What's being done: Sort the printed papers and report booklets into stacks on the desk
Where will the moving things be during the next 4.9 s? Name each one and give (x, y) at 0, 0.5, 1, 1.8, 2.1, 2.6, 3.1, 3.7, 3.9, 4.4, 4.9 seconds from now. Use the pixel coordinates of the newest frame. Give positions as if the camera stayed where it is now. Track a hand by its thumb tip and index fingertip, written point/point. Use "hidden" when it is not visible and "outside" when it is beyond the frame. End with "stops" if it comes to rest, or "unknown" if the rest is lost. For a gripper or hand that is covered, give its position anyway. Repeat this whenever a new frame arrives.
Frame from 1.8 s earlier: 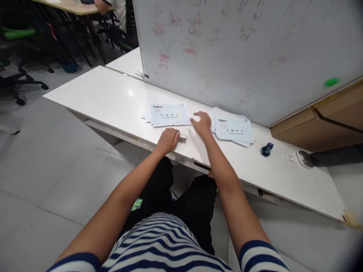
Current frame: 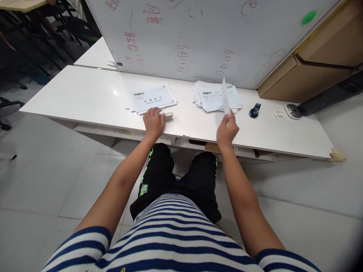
PONY testing report cover sheet: (226, 97) (191, 132) (187, 142) hidden hidden hidden hidden hidden hidden hidden hidden
PONY sheet with short table: (216, 100) (216, 100) (219, 97) (191, 140) (193, 141) (193, 152) (193, 152) (182, 139) hidden hidden hidden
PONY report sheet with full table: hidden hidden hidden (221, 97) (221, 97) (219, 96) (218, 98) (201, 124) (195, 137) (204, 136) (198, 122)
left hand: (164, 114)/(163, 113) (186, 138)/(187, 132) (176, 145)/(177, 143) (166, 134)/(185, 135) (181, 142)/(184, 140) (182, 151)/(183, 150) (181, 149)/(184, 149) (179, 137)/(185, 136) (176, 135)/(189, 137) (188, 140)/(191, 137) (189, 125)/(188, 121)
right hand: (226, 119)/(229, 108) (188, 154)/(179, 146) (211, 113)/(210, 105) (181, 159)/(175, 155) (181, 163)/(177, 159) (210, 112)/(208, 103) (209, 110)/(208, 110) (200, 142)/(195, 136) (185, 159)/(180, 152) (219, 137)/(221, 127) (207, 128)/(206, 126)

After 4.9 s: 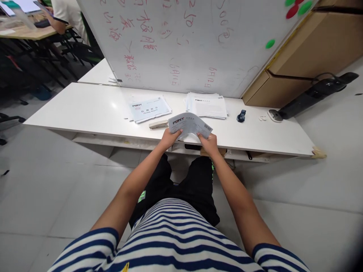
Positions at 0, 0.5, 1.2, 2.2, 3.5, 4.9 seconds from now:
PONY report sheet with full table: (190, 125) (193, 124) (187, 144) (183, 142) (196, 154) (151, 108)
left hand: (183, 129)/(182, 126) (183, 130)/(183, 129) (166, 119)/(164, 126) (167, 121)/(170, 121) (166, 118)/(167, 123) (166, 119)/(168, 120)
right hand: (199, 131)/(199, 130) (203, 137)/(202, 134) (196, 154)/(196, 151) (190, 151)/(191, 149) (206, 162)/(206, 158) (185, 107)/(186, 97)

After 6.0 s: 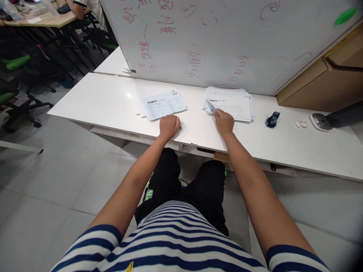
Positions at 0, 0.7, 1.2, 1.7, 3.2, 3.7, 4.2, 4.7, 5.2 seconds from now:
white PONY text sheet: (231, 107) (228, 106) (229, 106) (202, 135) (191, 159) (187, 156) (183, 153) (180, 151) (183, 151)
PONY report sheet with full table: hidden hidden hidden (231, 105) (217, 148) (225, 150) (197, 154) (202, 164) (205, 167)
left hand: (178, 118)/(178, 122) (178, 118)/(178, 123) (178, 118)/(179, 122) (197, 144)/(200, 141) (189, 159)/(190, 155) (201, 151)/(208, 145) (179, 155)/(182, 152) (178, 154)/(184, 156) (182, 156)/(182, 154)
right hand: (215, 112)/(214, 110) (217, 111)/(214, 117) (223, 109)/(219, 114) (193, 161)/(188, 150) (211, 163)/(205, 151) (198, 167)/(196, 157) (205, 161)/(203, 153) (218, 165)/(218, 162) (220, 168)/(218, 168)

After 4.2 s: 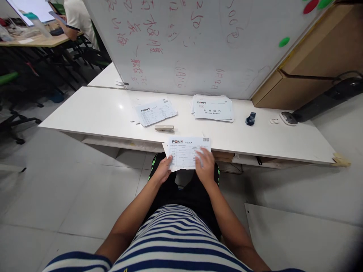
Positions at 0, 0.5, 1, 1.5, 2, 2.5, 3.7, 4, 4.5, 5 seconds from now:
white PONY text sheet: (177, 153) (174, 151) (177, 151) (177, 151) (189, 156) (176, 156) hidden hidden hidden hidden
PONY report sheet with full table: (189, 153) (195, 161) (198, 165) (197, 167) (218, 161) (202, 157) (205, 126) (200, 132) (205, 132) (188, 172)
left hand: (173, 155)/(177, 154) (173, 155)/(179, 157) (177, 156)/(176, 155) (175, 152)/(175, 152) (174, 152)/(174, 152) (174, 151)/(174, 151) (188, 135)/(187, 131) (186, 133)/(186, 130) (190, 135)/(190, 136) (178, 172)/(178, 169)
right hand: (197, 159)/(195, 152) (210, 162)/(210, 160) (212, 165)/(211, 165) (210, 168)/(208, 168) (226, 159)/(223, 158) (214, 153)/(215, 150) (215, 131)/(217, 127) (211, 135)/(211, 131) (208, 138)/(209, 137) (198, 177)/(197, 174)

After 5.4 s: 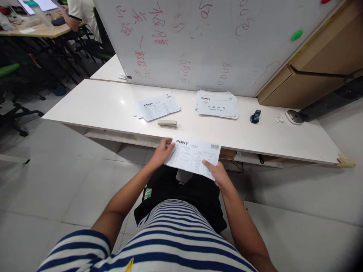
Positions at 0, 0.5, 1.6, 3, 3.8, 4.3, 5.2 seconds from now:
PONY report sheet with full table: (193, 156) (193, 140) (192, 141) (210, 159) (208, 158) (206, 140) (160, 105)
left hand: (175, 143)/(173, 139) (179, 114)/(176, 111) (181, 117)/(181, 111) (180, 114)/(178, 110) (180, 114)/(178, 112) (180, 116)/(179, 112) (179, 113)/(179, 116)
right hand: (203, 160)/(202, 157) (200, 144)/(200, 141) (200, 143)/(201, 140) (223, 165)/(222, 151) (220, 163)/(219, 151) (217, 148)/(216, 140) (181, 98)/(186, 91)

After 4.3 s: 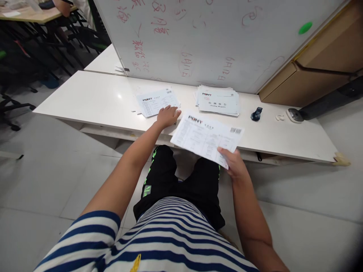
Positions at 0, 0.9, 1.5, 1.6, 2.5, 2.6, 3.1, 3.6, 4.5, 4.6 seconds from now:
PONY report sheet with full table: (206, 138) (158, 100) stops
PONY testing report booklet: (218, 102) (218, 102) (219, 103) (220, 103) (206, 149) (206, 150) (198, 141) (198, 142) (199, 148) (197, 152)
left hand: (179, 112)/(178, 108) (178, 109)/(179, 113) (170, 169)/(168, 162) (170, 167)/(169, 160) (193, 143)/(200, 145) (191, 147)/(196, 147) (186, 142)/(185, 140) (181, 144)/(184, 144) (182, 147)/(183, 148) (183, 149)/(184, 149)
right hand: (218, 146)/(216, 138) (180, 94)/(186, 86) (207, 116)/(205, 106) (207, 116)/(206, 105) (196, 162)/(193, 159) (196, 164)/(192, 161) (188, 161)/(186, 149) (186, 159)/(185, 147) (221, 152)/(234, 148) (218, 155)/(219, 151)

